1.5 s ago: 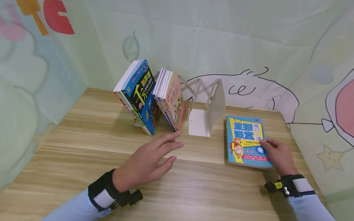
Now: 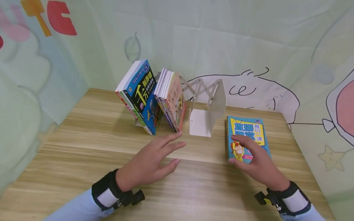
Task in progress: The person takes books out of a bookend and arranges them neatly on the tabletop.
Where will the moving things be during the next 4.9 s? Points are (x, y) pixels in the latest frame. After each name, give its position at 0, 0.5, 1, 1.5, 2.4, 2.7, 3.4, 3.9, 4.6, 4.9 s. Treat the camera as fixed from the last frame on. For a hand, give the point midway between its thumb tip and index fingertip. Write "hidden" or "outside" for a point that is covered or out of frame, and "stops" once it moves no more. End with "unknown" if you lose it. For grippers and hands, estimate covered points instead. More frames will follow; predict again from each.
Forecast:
pink Journey to the West books: (175, 100) (175, 100) (175, 100) (175, 100) (175, 100) (175, 100) (181, 101) stops
left hand: (176, 151) (176, 152) (178, 152) (177, 151) (172, 96) (172, 94) (174, 95) (178, 97) (179, 101) (179, 102)
right hand: (222, 147) (208, 154) (199, 160) stops

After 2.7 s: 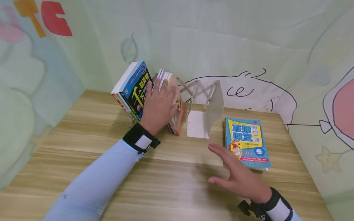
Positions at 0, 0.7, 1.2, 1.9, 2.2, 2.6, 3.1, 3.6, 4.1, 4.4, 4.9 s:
pink Journey to the West books: (176, 103) (178, 103) (179, 101) (180, 101) (179, 101) (178, 101) (180, 102) (182, 103) (184, 106) (182, 109) (181, 117)
left hand: (169, 95) (172, 97) (176, 98) (177, 103) (176, 104) (175, 104) (178, 113) (177, 115) (174, 113) (171, 116) (168, 129)

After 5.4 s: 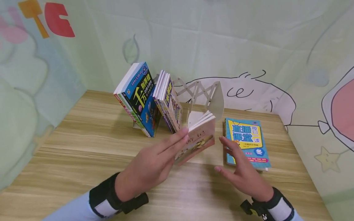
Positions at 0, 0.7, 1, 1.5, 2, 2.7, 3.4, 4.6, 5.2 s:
pink Journey to the West books: (195, 138) (208, 162) (208, 163) (209, 164) (220, 154) (255, 135) (246, 143) stops
left hand: (174, 147) (185, 166) (185, 164) (186, 161) (180, 151) stops
right hand: (209, 150) (211, 160) (212, 162) (214, 163) (229, 154) (262, 138) (253, 140) (222, 144) (206, 153)

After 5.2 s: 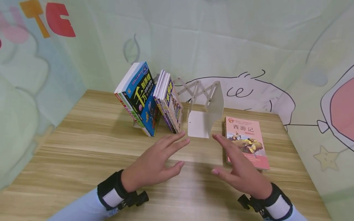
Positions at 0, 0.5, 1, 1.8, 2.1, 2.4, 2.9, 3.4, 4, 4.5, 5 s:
cream books with purple title banner: (174, 103) (174, 103) (174, 103) (174, 103) (174, 103) (174, 103) (177, 104) (181, 102) (182, 102) (184, 103) (184, 104)
left hand: (180, 150) (180, 151) (168, 127) (167, 95) (168, 96) (167, 98) (169, 98) (178, 100) (176, 102) (178, 112) (178, 116)
right hand: (206, 152) (203, 153) (203, 154) (203, 155) stops

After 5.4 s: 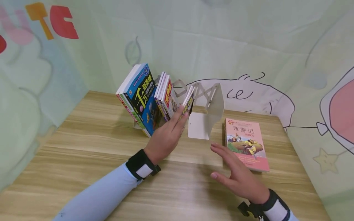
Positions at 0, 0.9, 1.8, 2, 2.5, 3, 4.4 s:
cream books with purple title banner: (186, 109) (182, 118) (208, 158) (207, 160) (206, 161) (203, 157) (252, 133)
left hand: (177, 120) (167, 132) (181, 170) (180, 169) (178, 168) (175, 160) (170, 142)
right hand: (204, 159) (205, 157) (210, 159) (211, 163) (212, 164) (215, 162) (260, 137)

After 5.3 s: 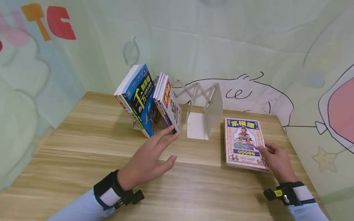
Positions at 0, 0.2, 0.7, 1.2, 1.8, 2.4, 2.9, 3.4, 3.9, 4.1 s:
left hand: (171, 145) (172, 145) (172, 145) (173, 144) (173, 145) (174, 148) (168, 131) (158, 101) (161, 101) (167, 101)
right hand: (253, 143) (252, 143) (249, 146) (246, 141) (217, 145) (203, 155) (205, 152) (206, 154) stops

